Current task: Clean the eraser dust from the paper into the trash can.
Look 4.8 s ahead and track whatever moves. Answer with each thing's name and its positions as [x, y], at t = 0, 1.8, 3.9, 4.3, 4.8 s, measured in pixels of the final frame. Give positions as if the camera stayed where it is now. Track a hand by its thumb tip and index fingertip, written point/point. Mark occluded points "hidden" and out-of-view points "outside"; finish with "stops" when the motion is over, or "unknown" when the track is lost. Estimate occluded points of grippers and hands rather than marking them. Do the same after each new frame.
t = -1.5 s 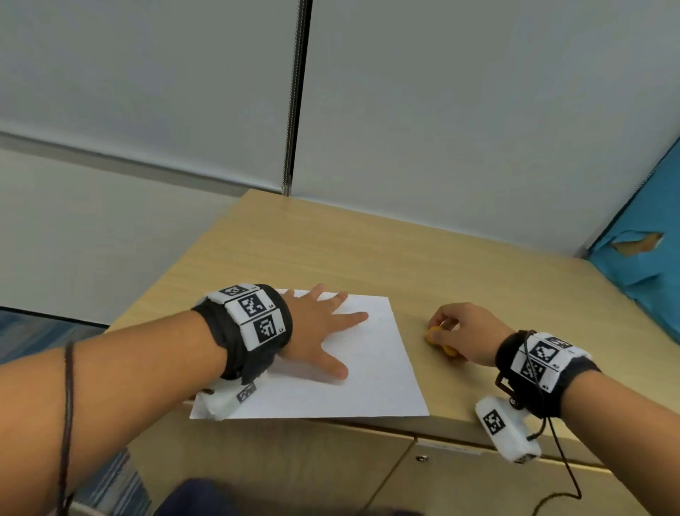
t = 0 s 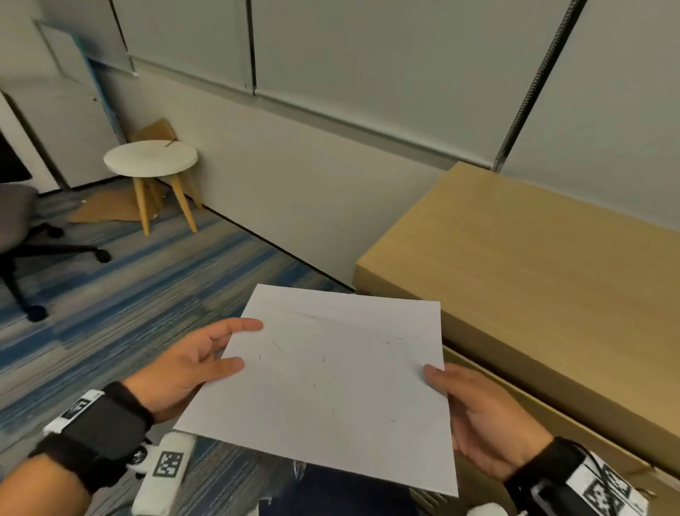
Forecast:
white sheet of paper: [331, 378] [281, 399] [289, 408] [288, 401] [291, 401]
left hand: [241, 365]/[259, 329] [285, 386]/[290, 384] [266, 409]/[262, 410] [261, 413]/[255, 404] [253, 380]/[250, 376]
right hand: [428, 367]/[404, 369] [291, 401]/[287, 400] [287, 390]/[297, 396] [294, 394]/[287, 391] [296, 403]/[297, 406]

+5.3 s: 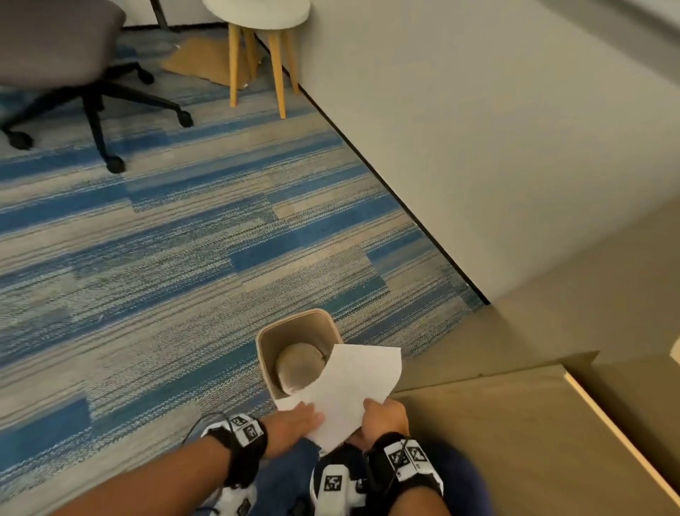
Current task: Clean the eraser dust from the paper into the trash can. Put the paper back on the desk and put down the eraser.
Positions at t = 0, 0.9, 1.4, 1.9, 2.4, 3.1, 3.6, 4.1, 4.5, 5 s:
white sheet of paper: [345, 389] [346, 396] [323, 379] [321, 364] [419, 387] hidden outside outside stops
left hand: [334, 419]/[330, 400] [356, 380]/[349, 370] [312, 370]/[299, 369] [280, 370]/[277, 376] [288, 310]/[299, 317] outside outside outside outside outside
right hand: [362, 407]/[354, 408] [355, 402]/[351, 402] [340, 385]/[333, 390] [363, 384]/[375, 415] [584, 469]/[564, 504] unknown

